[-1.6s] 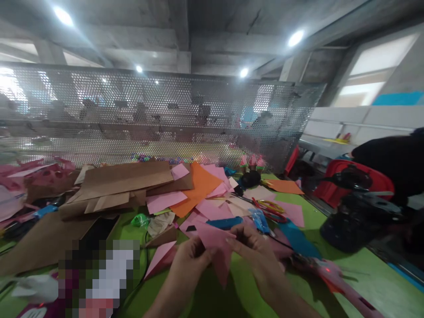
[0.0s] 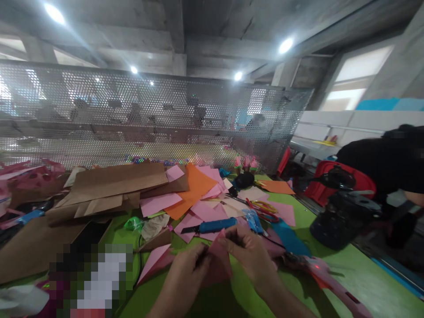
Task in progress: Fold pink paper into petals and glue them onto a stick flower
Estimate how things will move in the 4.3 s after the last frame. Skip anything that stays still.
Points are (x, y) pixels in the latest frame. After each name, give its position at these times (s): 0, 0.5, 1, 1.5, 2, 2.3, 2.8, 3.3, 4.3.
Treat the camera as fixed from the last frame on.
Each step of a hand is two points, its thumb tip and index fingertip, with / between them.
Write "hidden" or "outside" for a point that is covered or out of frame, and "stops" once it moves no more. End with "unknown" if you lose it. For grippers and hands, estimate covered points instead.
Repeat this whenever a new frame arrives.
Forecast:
pink paper sheet folded into a triangle: (218, 260) (217, 262) (214, 259) (217, 260) (226, 238) (225, 239) (218, 259) (203, 256) (215, 273)
left hand: (206, 257)/(205, 266) (208, 257)/(204, 265) (212, 256)/(206, 266) (212, 259)/(207, 270) (210, 250)/(208, 253) (213, 245)/(208, 251) (212, 253)/(213, 256) (204, 243)/(196, 255) (207, 264)/(200, 271)
right hand: (217, 237)/(223, 242) (217, 237)/(221, 244) (216, 239)/(216, 241) (213, 244)/(216, 248) (232, 224)/(235, 229) (232, 226)/(236, 230) (221, 238)/(227, 243) (212, 250)/(224, 257) (230, 226)/(228, 228)

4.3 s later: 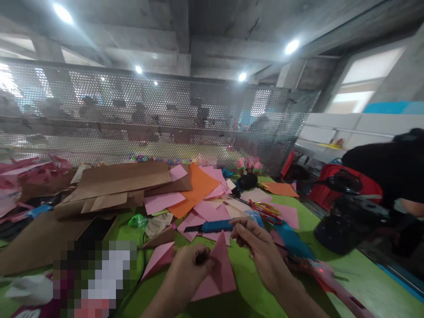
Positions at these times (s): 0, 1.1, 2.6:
pink paper sheet folded into a triangle: (218, 272) (207, 252) (212, 242)
left hand: (210, 263)/(203, 269) (205, 243)/(208, 240) (214, 241)/(208, 247)
right hand: (234, 226)/(231, 228) (222, 243)/(218, 236) (225, 239)/(223, 235)

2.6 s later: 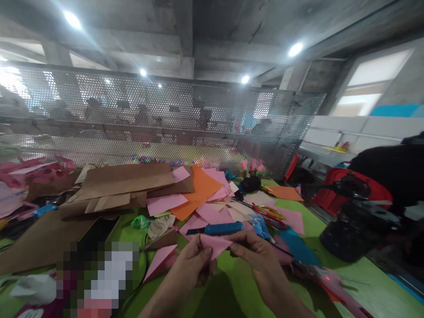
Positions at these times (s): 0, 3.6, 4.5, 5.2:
pink paper sheet folded into a triangle: (215, 246) (219, 234) (212, 241) (216, 234)
left hand: (218, 245)/(211, 251) (203, 237)/(207, 234) (209, 234)/(204, 249) (203, 237)/(207, 240)

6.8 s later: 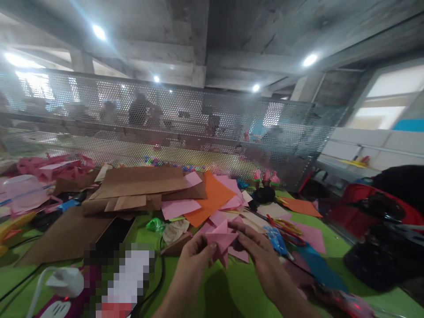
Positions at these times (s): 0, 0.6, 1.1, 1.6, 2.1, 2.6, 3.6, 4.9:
pink paper sheet folded into a triangle: (221, 240) (222, 247) (218, 241) (217, 240) (214, 241) (216, 244) (219, 253) (219, 238)
left hand: (221, 242)/(216, 248) (218, 245)/(217, 244) (218, 241)/(215, 237) (221, 243)/(215, 241) (222, 240)/(221, 238) (223, 249)/(227, 247) (218, 240)/(219, 248) (216, 239)/(210, 254)
right hand: (235, 233)/(229, 226) (235, 243)/(228, 229) (230, 241)/(226, 228) (230, 237)/(230, 233) (229, 239)/(229, 233) (228, 241)/(226, 238) (227, 244)/(226, 247) (230, 235)/(232, 246)

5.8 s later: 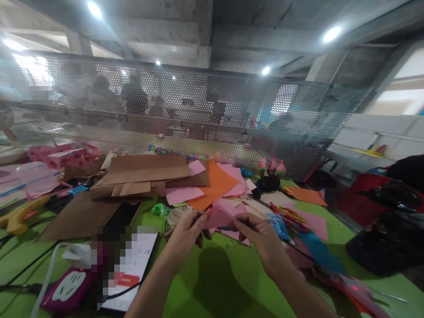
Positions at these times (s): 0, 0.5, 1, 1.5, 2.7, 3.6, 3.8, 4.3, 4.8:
pink paper sheet folded into a triangle: (219, 218) (215, 222) (241, 283) (241, 283) (236, 293) (235, 297) (234, 297) (235, 300) (231, 301)
folded pink paper triangle: hidden hidden hidden (206, 231) (193, 223) stops
left hand: (208, 215)/(207, 226) (199, 210)/(200, 217) (186, 211)/(193, 205) (210, 238)/(219, 228) (209, 288)/(226, 279) (210, 288)/(228, 279) (209, 290)/(228, 279) (209, 289)/(227, 282) (205, 285)/(221, 277)
right hand: (233, 220)/(232, 223) (230, 225)/(231, 227) (249, 264)/(244, 266) (258, 292)/(249, 286) (299, 253)/(287, 250) (256, 236)/(258, 231) (264, 233)/(264, 228) (283, 231)/(276, 223) (279, 260)/(275, 259)

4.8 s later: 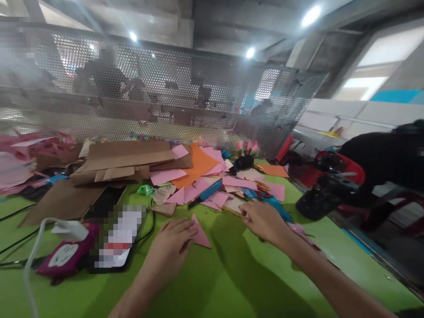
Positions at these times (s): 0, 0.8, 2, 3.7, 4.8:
pink paper sheet folded into a triangle: (200, 234) (196, 236) (195, 239) (198, 227) (199, 222)
yellow pencil: hidden hidden (235, 304) (203, 245) (207, 241)
left hand: (187, 238)/(200, 232) (183, 249)/(196, 238) (186, 251)/(197, 241) (184, 247)/(197, 243) (193, 244)/(199, 247)
right hand: (247, 217)/(244, 216) (241, 314)/(224, 285) (258, 301)/(247, 295) (208, 250)/(206, 254) (214, 236)/(208, 237)

